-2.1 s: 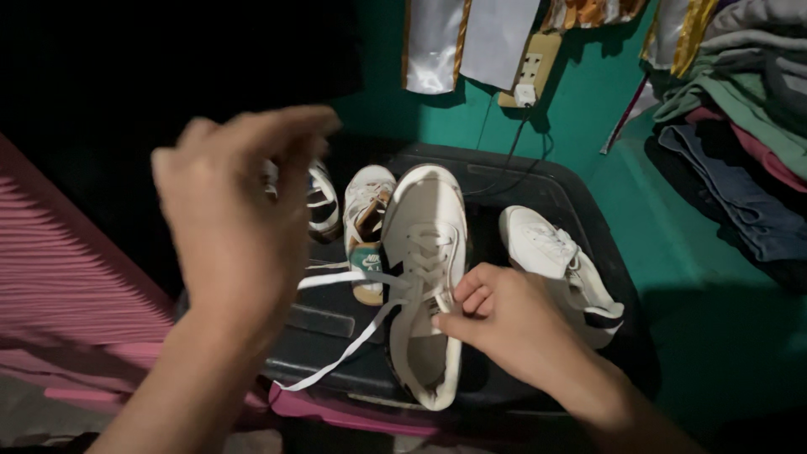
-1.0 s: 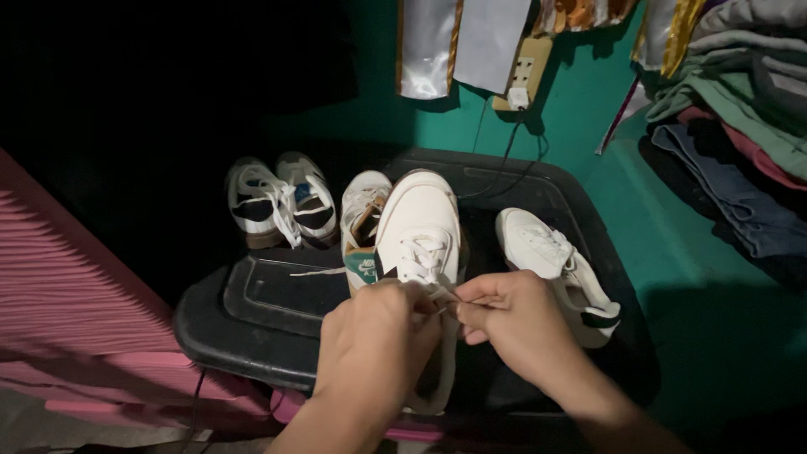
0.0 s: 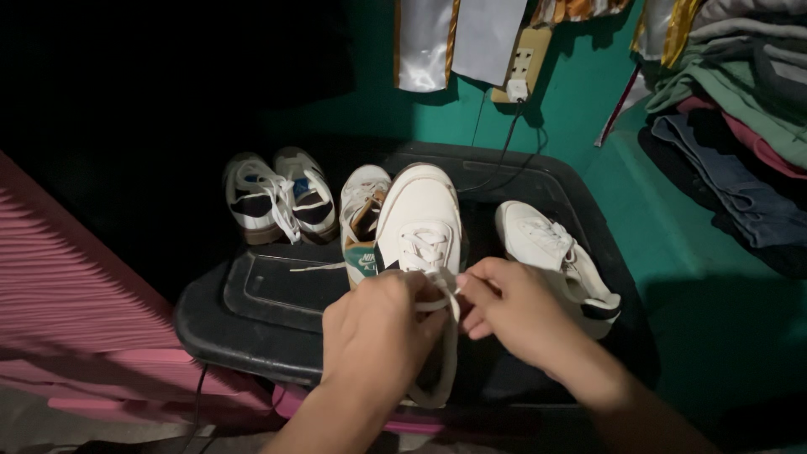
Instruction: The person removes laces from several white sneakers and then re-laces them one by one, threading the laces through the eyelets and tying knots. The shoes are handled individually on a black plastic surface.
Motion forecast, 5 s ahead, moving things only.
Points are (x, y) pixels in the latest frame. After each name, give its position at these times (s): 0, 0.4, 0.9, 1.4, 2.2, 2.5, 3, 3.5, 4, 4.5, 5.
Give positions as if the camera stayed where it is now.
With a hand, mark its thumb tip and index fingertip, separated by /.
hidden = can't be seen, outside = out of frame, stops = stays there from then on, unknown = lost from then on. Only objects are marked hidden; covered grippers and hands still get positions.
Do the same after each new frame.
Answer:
white sneaker with black stripes: (420, 267) (422, 269) (419, 269) (423, 268) (422, 269) (421, 268) (425, 274) (423, 282) (422, 312) (421, 342) (429, 317)
white shoelace: (438, 280) (451, 289) (438, 284) (455, 290) (445, 289) (451, 292) (444, 287) (440, 296) (441, 270) (443, 281) (440, 269)
left hand: (443, 313)/(430, 290) (436, 315)/(425, 295) (437, 314)/(426, 291) (428, 310)/(426, 279) (421, 314)/(425, 290) (418, 311)/(422, 266) (424, 309)/(398, 241) (427, 325)/(391, 306) (414, 214)/(414, 271) (441, 270)/(450, 297) (451, 210)/(469, 243)
right hand: (458, 277)/(457, 294) (593, 233)/(579, 244) (449, 292)/(451, 295) (553, 286)/(555, 290) (465, 299)/(472, 313) (518, 313)/(546, 323) (456, 307)/(456, 309) (493, 311)/(504, 333) (510, 231)/(478, 240) (474, 241)/(452, 250) (424, 349)/(463, 251)

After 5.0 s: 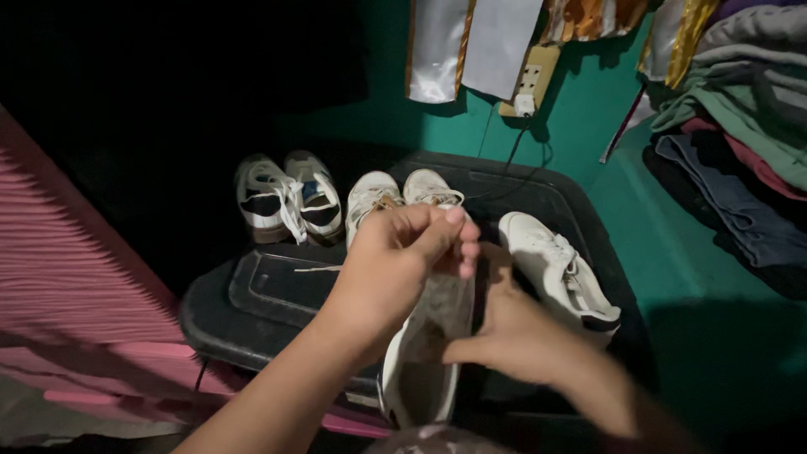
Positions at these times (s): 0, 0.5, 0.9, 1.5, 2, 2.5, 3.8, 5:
white sneaker with black stripes: (434, 315) (447, 285) (428, 266) (427, 253) (429, 251) (428, 263) (434, 262) (429, 249)
white shoelace: (446, 267) (471, 227) (436, 247) (440, 266) (439, 274) (454, 243) (437, 234) (448, 259)
left hand: (458, 210)/(474, 243) (468, 142)/(493, 177) (434, 186)/(449, 210) (374, 184)/(397, 206) (424, 278)/(397, 276) (472, 239)/(457, 268) (435, 150)/(411, 110) (462, 287)/(447, 285)
right hand: (427, 348)/(467, 255) (444, 266)/(466, 225) (438, 297)/(458, 256) (550, 242)/(540, 251) (455, 309)/(459, 297) (476, 232)/(465, 243) (470, 267)/(455, 258) (460, 272)/(448, 288)

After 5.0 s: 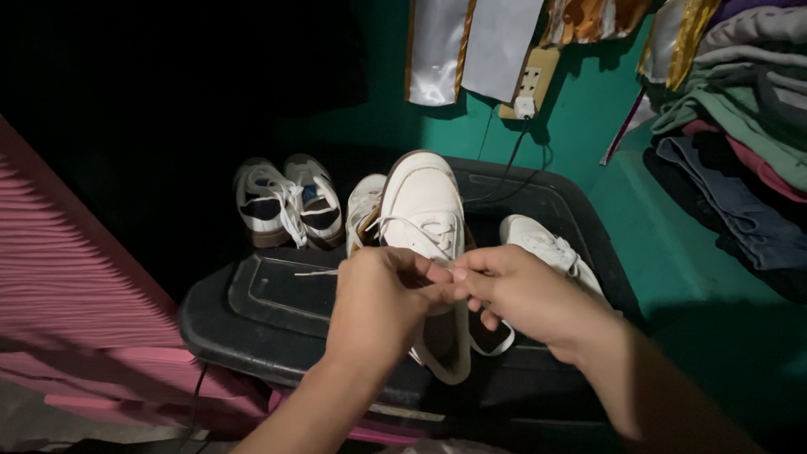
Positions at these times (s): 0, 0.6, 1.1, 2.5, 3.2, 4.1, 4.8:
white shoelace: (444, 262) (429, 271) (426, 280) (432, 286) (434, 285) (436, 276) (441, 284)
left hand: (458, 290)/(443, 288) (397, 253)/(399, 267) (359, 255)/(334, 273) (360, 274)/(330, 276) (405, 313)/(395, 300) (400, 256)/(411, 283) (422, 235)/(425, 277)
right hand: (456, 274)/(444, 291) (459, 270)/(455, 271) (494, 250)/(526, 279) (457, 306)/(464, 303) (458, 287)/(452, 286) (468, 276)/(462, 277) (476, 297)/(481, 307)

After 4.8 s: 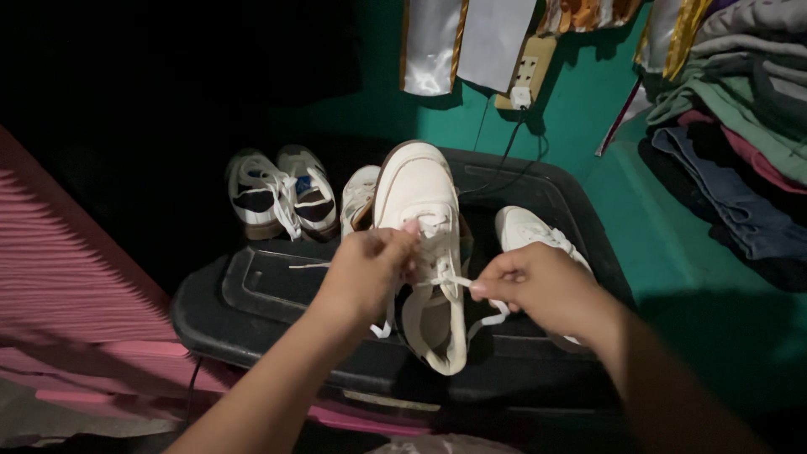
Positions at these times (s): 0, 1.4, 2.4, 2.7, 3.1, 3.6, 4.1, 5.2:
white sneaker with black stripes: (425, 255) (420, 252) (423, 250) (421, 252) (419, 254) (420, 252) (497, 227) (515, 249)
white shoelace: (436, 275) (433, 257) (433, 260) (428, 261) (426, 271) (432, 268) (517, 231) (528, 229)
left hand: (417, 225)/(421, 268) (427, 273)/(425, 209) (428, 267)/(424, 259) (395, 265)/(394, 258) (370, 283)/(355, 282) (422, 300)/(394, 278) (465, 282)/(448, 253) (464, 305)/(458, 269)
right hand: (472, 288)/(477, 297) (444, 249)/(451, 246) (454, 258)/(450, 280) (472, 246)/(474, 243) (486, 251)/(499, 242) (442, 309)/(461, 283) (526, 259)/(516, 239) (547, 244)/(551, 248)

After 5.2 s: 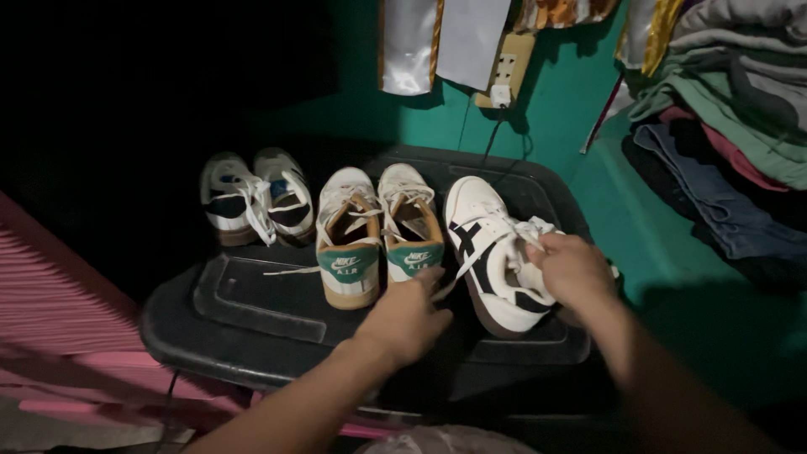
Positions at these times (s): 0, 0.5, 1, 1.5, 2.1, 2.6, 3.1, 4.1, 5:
white sneaker with black stripes: (497, 255) (495, 271) (481, 249) (469, 245) (464, 249) (470, 255) (471, 252) (474, 247) (468, 254)
white sneaker with black heel tab: (577, 267) (577, 267) (532, 240) (533, 258) (527, 255) (527, 255) (531, 250) (531, 252) (527, 260)
white shoelace: (509, 233) (512, 233) (501, 247) (486, 241) (469, 238) (478, 238) (476, 226) stops
left hand: (444, 316)/(438, 278) (499, 257)/(487, 256) (524, 353)/(492, 309) (482, 321)/(487, 289) (466, 322)/(489, 282) (472, 294)/(474, 265) (460, 272)/(467, 209) (479, 299)/(490, 280) (433, 276)/(391, 256)
right hand: (528, 250)/(533, 252) (534, 282)/(534, 276) (547, 274)/(550, 245) (516, 267)/(516, 256) (488, 252)/(487, 241) (491, 263)/(485, 251) (478, 319)/(487, 293) (489, 318)/(493, 278) (470, 252)/(496, 282)

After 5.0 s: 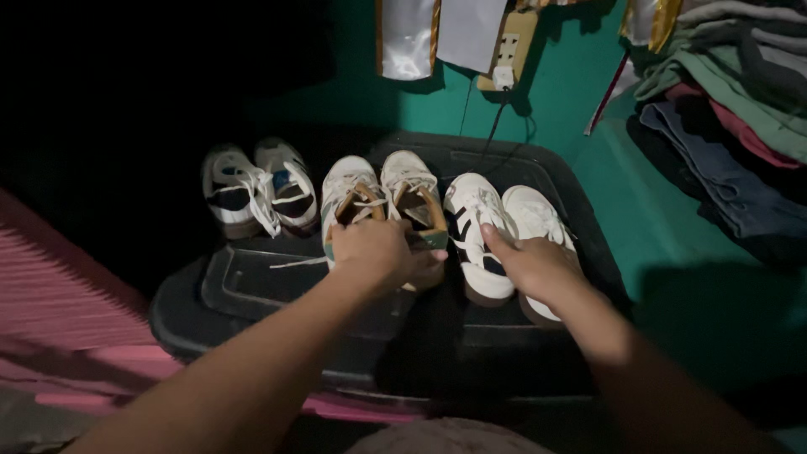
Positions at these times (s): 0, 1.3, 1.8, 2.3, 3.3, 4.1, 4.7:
white sneaker with black stripes: (479, 237) (480, 226) (472, 221) (477, 203) (476, 232) stops
white sneaker with black heel tab: (540, 242) (535, 218) (526, 213) (544, 216) (533, 245) stops
Nike sneaker with green heel: (353, 214) (351, 193) (343, 212) stops
Nike sneaker with green heel: (414, 214) (411, 204) (395, 197) stops
white sneaker with grey toe and blue label: (232, 190) (232, 190) (229, 181) (242, 178) (209, 247) (271, 272) (276, 229)
white sneaker with grey toe and blue label: (288, 185) (288, 185) (290, 181) (302, 181) (304, 227) (397, 268) (421, 272)
left hand: (445, 258)/(403, 240) (424, 223)/(380, 185) (280, 216)/(279, 183) (289, 223)/(287, 190) (275, 307)/(280, 270) (309, 316)/(307, 288) (349, 247)/(324, 257)
right hand: (481, 235)/(508, 266) (494, 242)/(511, 232) (476, 240)/(498, 207) (459, 238)/(481, 210) (329, 267)/(345, 264) (426, 315)/(450, 297) (438, 323)/(469, 307)

